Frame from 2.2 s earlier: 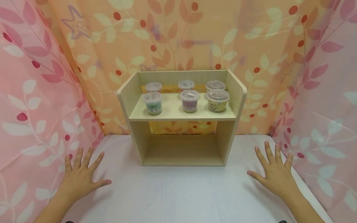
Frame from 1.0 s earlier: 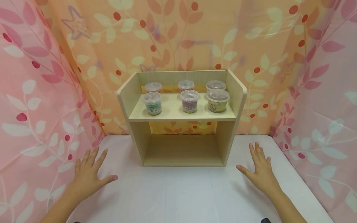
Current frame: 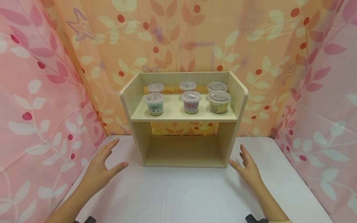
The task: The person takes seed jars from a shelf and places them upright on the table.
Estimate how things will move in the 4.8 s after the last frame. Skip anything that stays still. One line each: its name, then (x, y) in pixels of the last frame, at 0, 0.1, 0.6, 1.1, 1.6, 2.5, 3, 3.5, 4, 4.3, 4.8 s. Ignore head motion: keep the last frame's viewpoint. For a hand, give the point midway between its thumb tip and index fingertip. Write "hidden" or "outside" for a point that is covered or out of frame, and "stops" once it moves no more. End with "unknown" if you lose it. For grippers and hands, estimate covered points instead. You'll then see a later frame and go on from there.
seed jar with teal label: (155, 103) (155, 103) (155, 103) (155, 103) (155, 104) (155, 104) (153, 106) (146, 119) (144, 140) (147, 151) (151, 163)
left hand: (121, 152) (124, 149) (137, 126) (147, 104) (148, 96) (152, 97) (149, 99) (143, 113) (141, 137) (145, 150) (149, 162)
right hand: (236, 154) (235, 154) (231, 153) (227, 153) stops

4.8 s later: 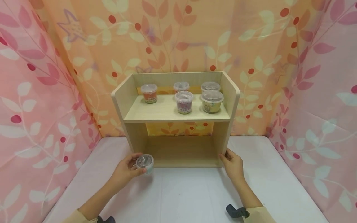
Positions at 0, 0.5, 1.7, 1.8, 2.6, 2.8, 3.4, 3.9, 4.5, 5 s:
seed jar with red label: (150, 94) (150, 94) (150, 94) (150, 94) (150, 94) (150, 94) (150, 93) (149, 93) (148, 90) (143, 99)
left hand: (143, 163) (145, 168) (143, 162) (144, 158) (143, 89) (145, 78) (146, 85) (147, 87) (147, 83) (141, 93)

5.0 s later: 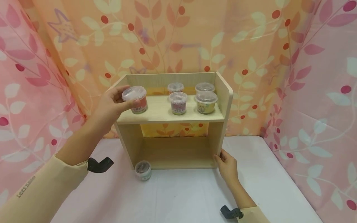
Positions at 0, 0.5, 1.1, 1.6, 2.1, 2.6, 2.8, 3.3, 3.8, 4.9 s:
seed jar with red label: (136, 100) (133, 127) (133, 162) (133, 179) (135, 187) (136, 190) stops
left hand: (134, 94) (130, 124) (130, 161) (130, 179) (132, 188) (134, 190) (134, 190) (132, 187) (131, 166) (164, 102)

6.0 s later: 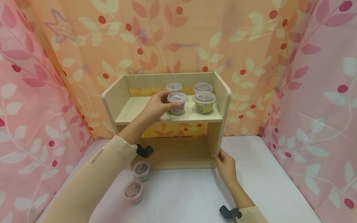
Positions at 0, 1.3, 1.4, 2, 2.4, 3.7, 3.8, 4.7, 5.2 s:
seed jar with purple label: (177, 103) (170, 137) (170, 141) (169, 157) (170, 166) (171, 170) stops
left hand: (177, 98) (168, 135) (168, 138) (168, 156) (169, 165) (169, 168) (169, 166) (175, 97) (168, 78)

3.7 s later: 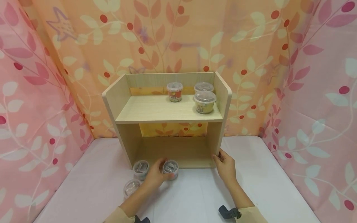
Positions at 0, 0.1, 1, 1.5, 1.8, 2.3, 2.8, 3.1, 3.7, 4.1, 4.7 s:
seed jar with red picture label: (175, 92) (175, 92) (175, 92) (175, 92) (175, 92) (176, 92) (175, 92) (167, 92) (166, 111) (166, 134) (166, 162)
left hand: (169, 167) (169, 166) (175, 96) (168, 77) (173, 83) (174, 85) (174, 85) (166, 85) (163, 105) (164, 131) (165, 160)

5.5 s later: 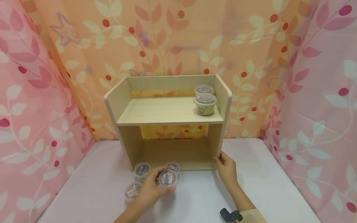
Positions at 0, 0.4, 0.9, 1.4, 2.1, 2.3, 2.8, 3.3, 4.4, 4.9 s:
seed jar with red picture label: (168, 180) (168, 184) (169, 189) stops
left hand: (170, 179) (170, 185) (172, 190) (171, 190) (173, 164) (177, 145) (189, 101) (196, 94) (205, 99) (202, 98)

